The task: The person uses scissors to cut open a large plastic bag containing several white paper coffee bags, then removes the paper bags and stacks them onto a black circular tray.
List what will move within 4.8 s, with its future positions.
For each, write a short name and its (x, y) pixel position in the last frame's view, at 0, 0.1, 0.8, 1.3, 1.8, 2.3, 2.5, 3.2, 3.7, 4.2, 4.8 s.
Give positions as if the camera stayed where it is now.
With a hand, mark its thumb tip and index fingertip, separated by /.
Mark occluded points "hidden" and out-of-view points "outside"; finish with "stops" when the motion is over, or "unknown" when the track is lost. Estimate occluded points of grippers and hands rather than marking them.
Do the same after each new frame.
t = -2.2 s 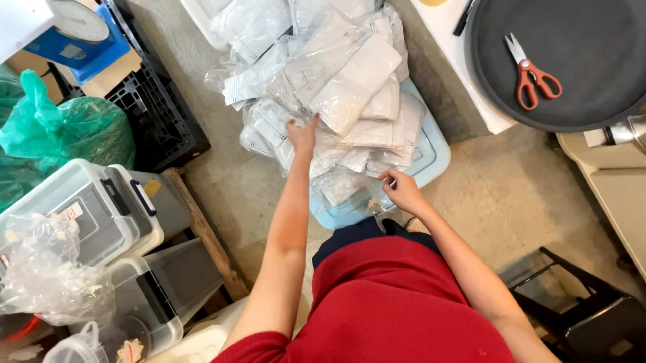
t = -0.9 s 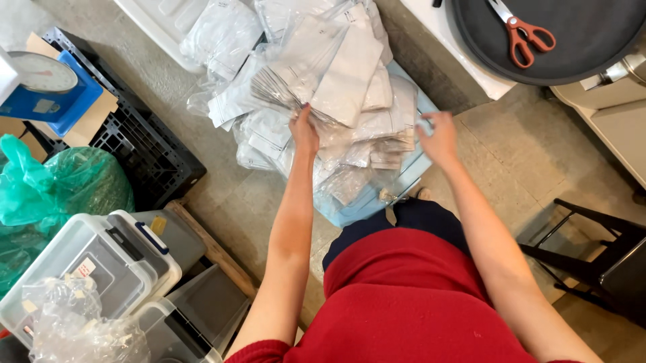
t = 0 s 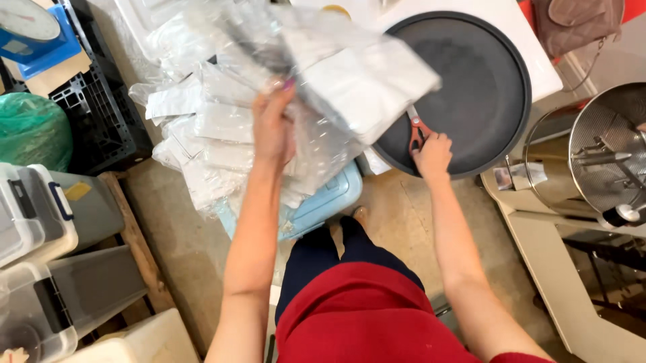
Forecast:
orange-handled scissors: (417, 124) (430, 125) (469, 153) (357, 169) (331, 160) (328, 161) (329, 161) (335, 164) (345, 197) (333, 186) (332, 185)
clear plastic bag of white paper bags: (333, 76) (364, 71) (361, 111) (360, 113) (345, 113) (348, 115) (350, 114) (353, 113) stops
left hand: (290, 89)/(284, 86) (323, 85)/(325, 84) (326, 157)/(321, 144) (325, 172)/(310, 159) (316, 176)/(314, 158) (323, 172)/(323, 167) (326, 174)/(324, 171) (318, 177)/(322, 170) (317, 172)/(319, 173) stops
right hand: (414, 151)/(431, 138) (428, 140)/(448, 140) (449, 173)/(455, 177) (343, 186)/(351, 186) (316, 176)/(320, 176) (313, 176)/(323, 176) (316, 177)/(325, 176) (326, 179)/(327, 184) (351, 214)/(355, 220) (334, 200)/(341, 207) (334, 199)/(344, 208)

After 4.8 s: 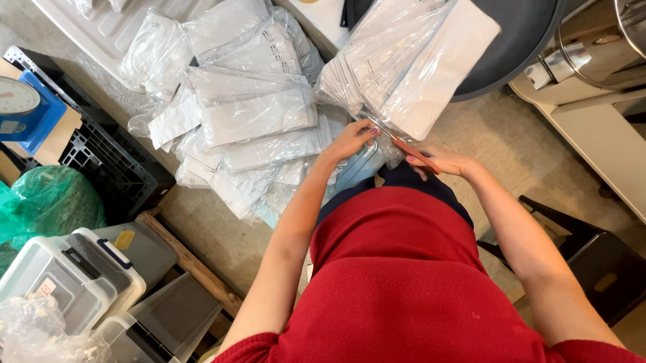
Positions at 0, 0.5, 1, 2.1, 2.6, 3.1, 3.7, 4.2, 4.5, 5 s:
orange-handled scissors: (399, 143) (414, 96) (383, 73) (408, 81) (408, 77) (405, 85) (461, 70) (513, 45) (544, 8) (523, 29)
clear plastic bag of white paper bags: (407, 63) (405, 61) (406, 64) (407, 57) (403, 54) (404, 55) (409, 55) (429, 42) (449, 20) (459, 22)
left hand: (378, 130)/(379, 132) (379, 134)/(377, 135) (371, 145)/(373, 145) (356, 125)/(349, 118) (347, 115)/(332, 109) (336, 96)/(332, 102) (351, 103)/(349, 109) (381, 95)/(379, 99) (417, 94)/(416, 68) (422, 99)/(416, 97)
right hand: (404, 158)/(412, 167) (412, 125)/(419, 128) (369, 105)/(389, 100) (402, 124)/(415, 111) (403, 121)/(418, 109) (399, 126)/(414, 116) (427, 107)/(443, 98) (459, 75)/(467, 73) (483, 43)/(496, 35) (487, 71)/(499, 61)

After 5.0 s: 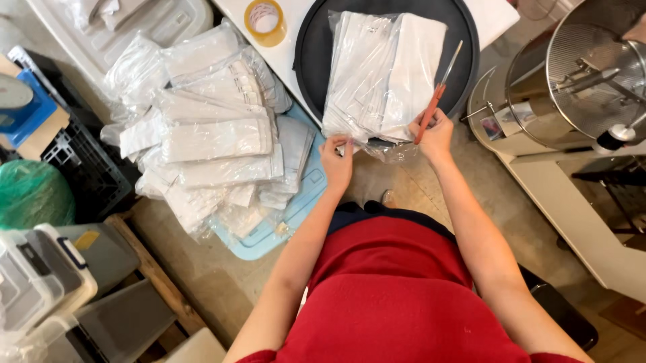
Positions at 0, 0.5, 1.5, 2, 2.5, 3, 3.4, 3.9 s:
orange-handled scissors: (439, 91) (448, 98) (419, 156) (418, 154) (373, 133) (393, 126) (403, 155) (390, 146)
clear plastic bag of white paper bags: (384, 79) (393, 76) (398, 82) (395, 78) (392, 73) (389, 70) stops
left hand: (351, 141)/(346, 138) (360, 129)/(369, 126) (359, 120)/(374, 123) (370, 136)/(370, 117) (361, 124)/(363, 115) (370, 117)/(364, 109) stops
right hand: (411, 123)/(420, 116) (423, 130)/(434, 123) (426, 183)/(446, 172) (419, 181)/(428, 164) (379, 148)/(385, 138) (387, 155)/(403, 144) (400, 184)/(429, 177) (392, 171)/(420, 164)

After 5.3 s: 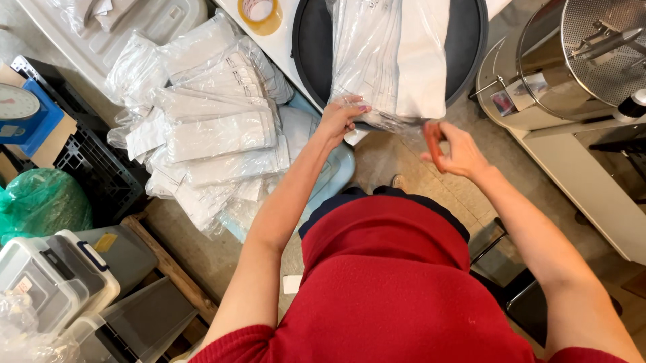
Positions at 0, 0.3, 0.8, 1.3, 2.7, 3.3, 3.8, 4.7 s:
orange-handled scissors: (431, 134) (410, 56) (406, 43) (483, 49) (457, 39) stops
left hand: (367, 109)/(362, 100) (365, 122)/(361, 101) (367, 122)/(359, 97) (351, 142)/(351, 147) (376, 133)/(371, 128) (381, 136)/(363, 124) (348, 133)/(354, 133) (353, 129)/(355, 129)
right hand: (417, 159)/(433, 139) (396, 84)/(397, 82) (394, 59)/(391, 73) (470, 61)/(463, 82) (457, 60)/(470, 51) (378, 126)/(365, 127) (367, 129)/(364, 135) (368, 131)/(373, 129)

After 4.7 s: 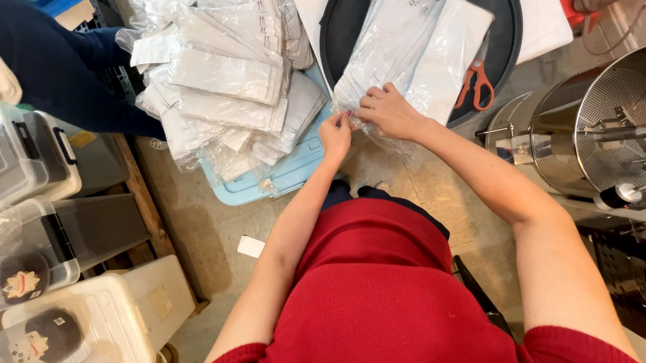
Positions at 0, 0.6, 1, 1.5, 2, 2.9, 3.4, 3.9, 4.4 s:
left hand: (348, 112)/(351, 113) (360, 123)/(360, 120) (362, 125)/(361, 122) (362, 123)/(360, 120) (353, 126)/(353, 119) (353, 135)/(356, 134) (353, 143)/(354, 138) (351, 143)/(351, 139) (346, 144)/(345, 140)
right hand: (360, 118)/(365, 117) (366, 119)/(366, 118) (366, 124)/(360, 116) (365, 123)/(364, 126) (387, 102)/(381, 103) outside (568, 41)/(597, 27) (552, 59)/(563, 70) (537, 63)/(536, 61)

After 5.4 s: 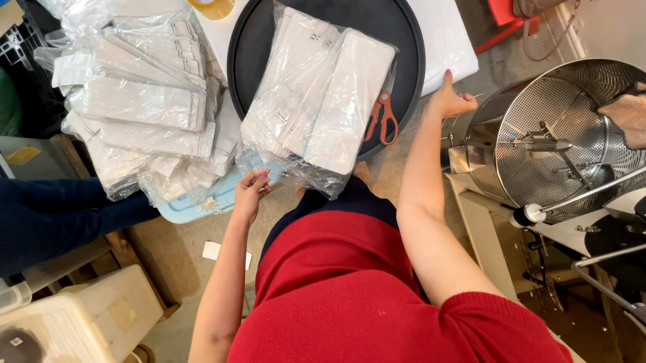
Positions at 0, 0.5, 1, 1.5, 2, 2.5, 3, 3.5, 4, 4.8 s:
clear plastic bag of white paper bags: (318, 96) (316, 97) (316, 99) (316, 98) (317, 97) (316, 104) (309, 103) (304, 105) (303, 107) (302, 99)
left hand: (267, 175)/(268, 170) (264, 177)/(264, 172) (265, 180)/(263, 172) (265, 177)/(264, 171) (265, 175)/(265, 171) (257, 174)/(257, 172) (256, 157)/(227, 147) (305, 183)/(306, 174) (301, 189)/(302, 182) (243, 148)/(235, 138)
right hand: (450, 70)/(468, 95) (460, 93)/(458, 105) (445, 92)/(445, 94) (444, 89)/(432, 103) (439, 86)/(426, 97) (387, 110)/(385, 110) (312, 167)/(314, 161) (333, 159)/(335, 156) (324, 162)/(318, 158) (321, 156)/(325, 143)

